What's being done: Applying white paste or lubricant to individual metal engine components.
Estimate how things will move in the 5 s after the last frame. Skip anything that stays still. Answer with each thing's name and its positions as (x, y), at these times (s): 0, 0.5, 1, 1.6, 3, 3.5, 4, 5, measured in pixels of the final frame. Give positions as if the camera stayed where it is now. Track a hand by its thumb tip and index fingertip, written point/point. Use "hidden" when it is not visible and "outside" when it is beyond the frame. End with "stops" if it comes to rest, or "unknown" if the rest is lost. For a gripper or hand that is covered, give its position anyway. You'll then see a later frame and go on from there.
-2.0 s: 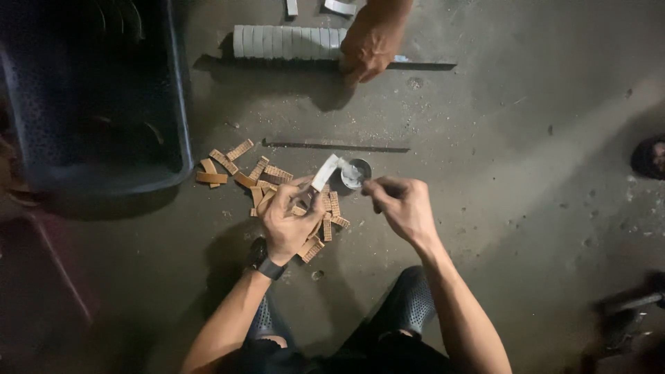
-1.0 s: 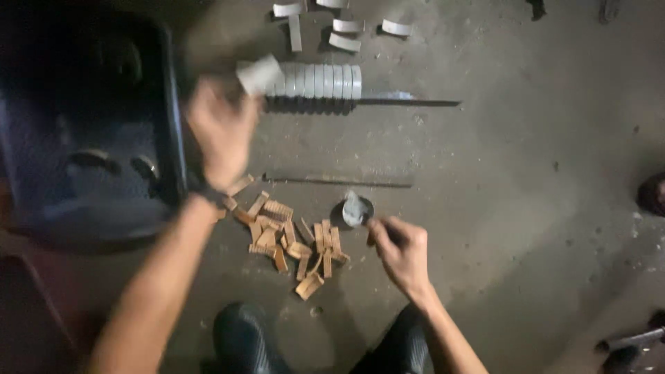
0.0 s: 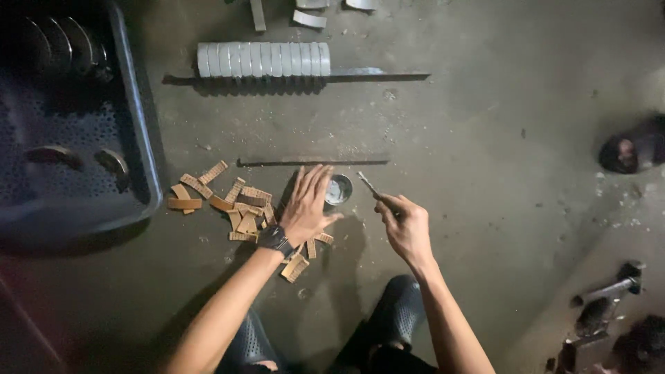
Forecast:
small metal spatula: (374, 191) (364, 200) (367, 206) (370, 212) (348, 212) (332, 226) (337, 221) (344, 181)
small round paste tin: (337, 189) (345, 195) (349, 206) (350, 197) (347, 205) stops
curved tan segment: (184, 204) (184, 204) (184, 204) (184, 204) (274, 207) (309, 226) (313, 234) (331, 229)
left hand: (343, 214)/(327, 166) (336, 212)/(341, 178) (339, 218)/(349, 197) (350, 219)/(331, 174) (264, 229)/(253, 222) (308, 246)/(289, 244) (316, 248)/(296, 252) (320, 236)/(311, 209)
right hand: (383, 206)/(380, 197) (376, 211)/(379, 211) (357, 224)/(354, 231) (378, 220)/(371, 219) (358, 229)/(352, 237) (350, 234)/(345, 239) (348, 233)/(348, 230) (348, 207)/(347, 195)

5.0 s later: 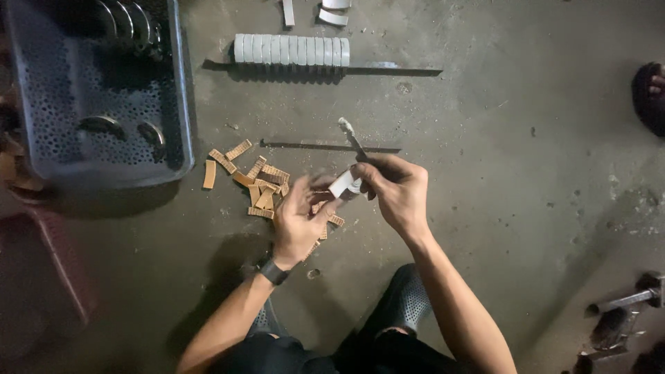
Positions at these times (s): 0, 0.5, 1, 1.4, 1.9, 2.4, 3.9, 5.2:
small metal spatula: (356, 144) (337, 184) (344, 186) (361, 165) (382, 150) (391, 145) (330, 157) (337, 187)
curved tan segment: (344, 182) (330, 169) (329, 168) (332, 175) (318, 74) (362, 7) (376, 19) (376, 19)
curved tan segment: (242, 179) (242, 179) (242, 179) (242, 179) hidden hidden (308, 174) (319, 177)
left hand: (331, 198)/(325, 171) (322, 194)/(311, 186) (324, 193)/(308, 189) (326, 198)/(312, 194) (311, 85)/(302, 73) (341, 0)/outside (298, 187)/(294, 175) (319, 201)/(303, 199)
right hand: (360, 168)/(359, 159) (351, 193)/(344, 200) (358, 195)/(356, 192) (374, 174)/(370, 178) (388, 163)/(382, 166) (396, 154)/(386, 158) (333, 180)/(328, 172) (347, 197)/(346, 192)

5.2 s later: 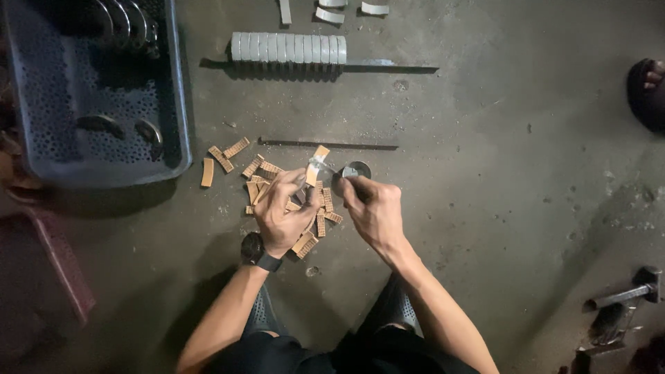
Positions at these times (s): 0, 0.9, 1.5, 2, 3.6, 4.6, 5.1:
small metal spatula: (332, 172) (319, 158) (336, 176) (345, 176) (380, 138) (323, 173) (316, 187)
curved tan segment: (316, 165) (322, 194) (320, 167) (317, 163) hidden outside outside
curved tan segment: (207, 172) (207, 172) (207, 172) (207, 172) hidden (237, 183) (309, 173)
left hand: (315, 186)/(299, 184) (315, 185)/(325, 173) (314, 190)/(301, 179) (312, 185)/(299, 183) outside (228, 200)/(221, 194) (304, 199)/(287, 193)
right hand: (342, 182)/(341, 178) (333, 180)/(329, 168) (347, 186)/(341, 191) (353, 186)/(350, 186) (386, 150)/(380, 151) (332, 185)/(334, 174) (332, 199)/(326, 208)

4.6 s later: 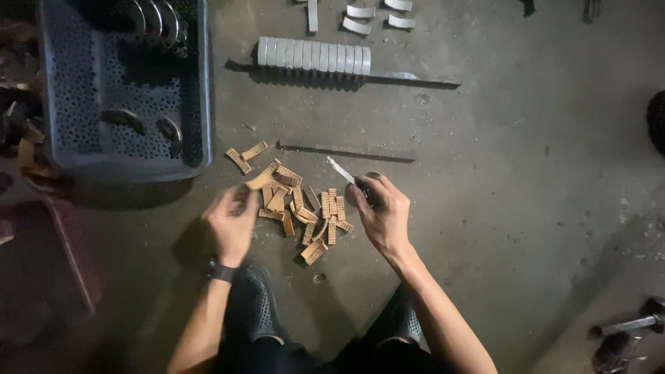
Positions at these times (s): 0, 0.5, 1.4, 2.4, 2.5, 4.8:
small metal spatula: (347, 177) (339, 189) (371, 172) (370, 175) (360, 190) (402, 158)
curved tan segment: (261, 179) (337, 178) (347, 188) (347, 184) (346, 181) hidden
left hand: (251, 194)/(246, 188) (328, 199)/(313, 192) (336, 206)/(322, 200) (335, 203)/(326, 190) (336, 201)/(327, 189) unknown
right hand: (355, 188)/(358, 178) (354, 201)/(347, 210) (382, 185)/(378, 186) (379, 189)/(370, 193) (369, 199)/(361, 204) (407, 170)/(401, 170)

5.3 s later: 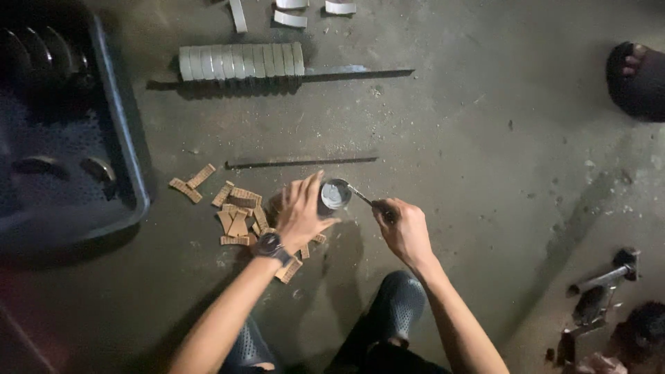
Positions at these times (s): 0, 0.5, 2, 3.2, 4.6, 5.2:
small metal spatula: (364, 197) (366, 196) (362, 215) (364, 204) (349, 203) (345, 201)
curved tan segment: hidden hidden hidden (267, 228) (315, 197) (322, 208)
left hand: (340, 225)/(317, 172) (333, 210)/(341, 165) (241, 217)/(228, 204) (258, 232)/(257, 215) (315, 224)/(299, 215) (324, 230)/(307, 227)
right hand: (376, 210)/(376, 203) (381, 205)/(381, 202) (371, 225)/(376, 214) (371, 218)/(372, 208) (367, 213)/(362, 216) (356, 212)/(356, 213)

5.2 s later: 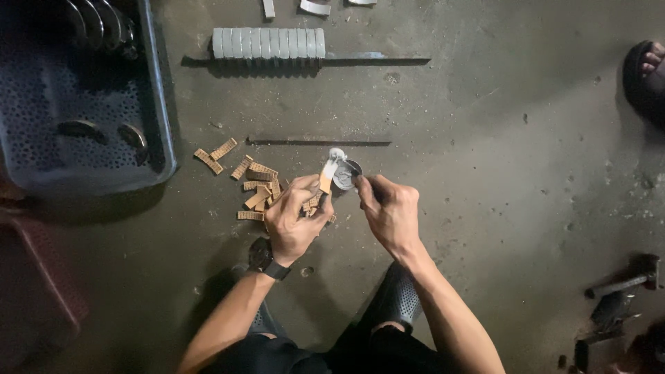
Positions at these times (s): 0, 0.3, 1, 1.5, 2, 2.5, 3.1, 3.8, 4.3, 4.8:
small metal spatula: (350, 169) (396, 146) (357, 148) (339, 182) (345, 177) (368, 144) (364, 150) (334, 148) (327, 168) (324, 177)
curved tan segment: (328, 172) (330, 171) (344, 183) (325, 169) (327, 169) (301, 150) outside hidden hidden hidden
curved tan segment: (250, 215) (250, 215) (250, 215) (250, 215) (250, 215) (250, 215) (250, 215) (250, 215) (255, 198) (308, 170)
left hand: (329, 195)/(313, 189) (319, 189)/(313, 171) (332, 200)/(325, 184) (323, 192)/(307, 187) (325, 192)/(308, 190) (293, 166)/(283, 160) outside (244, 152)/(239, 146) (246, 212)/(241, 199) (302, 196)/(288, 185)
right hand: (361, 179)/(360, 182) (397, 168)/(391, 166) (361, 172)/(358, 167) (353, 191)/(347, 198) (354, 187)/(352, 187) (377, 161)/(373, 160) (373, 162)/(368, 164) (342, 163)/(344, 154) (339, 185)/(340, 174) (339, 193)/(332, 198)

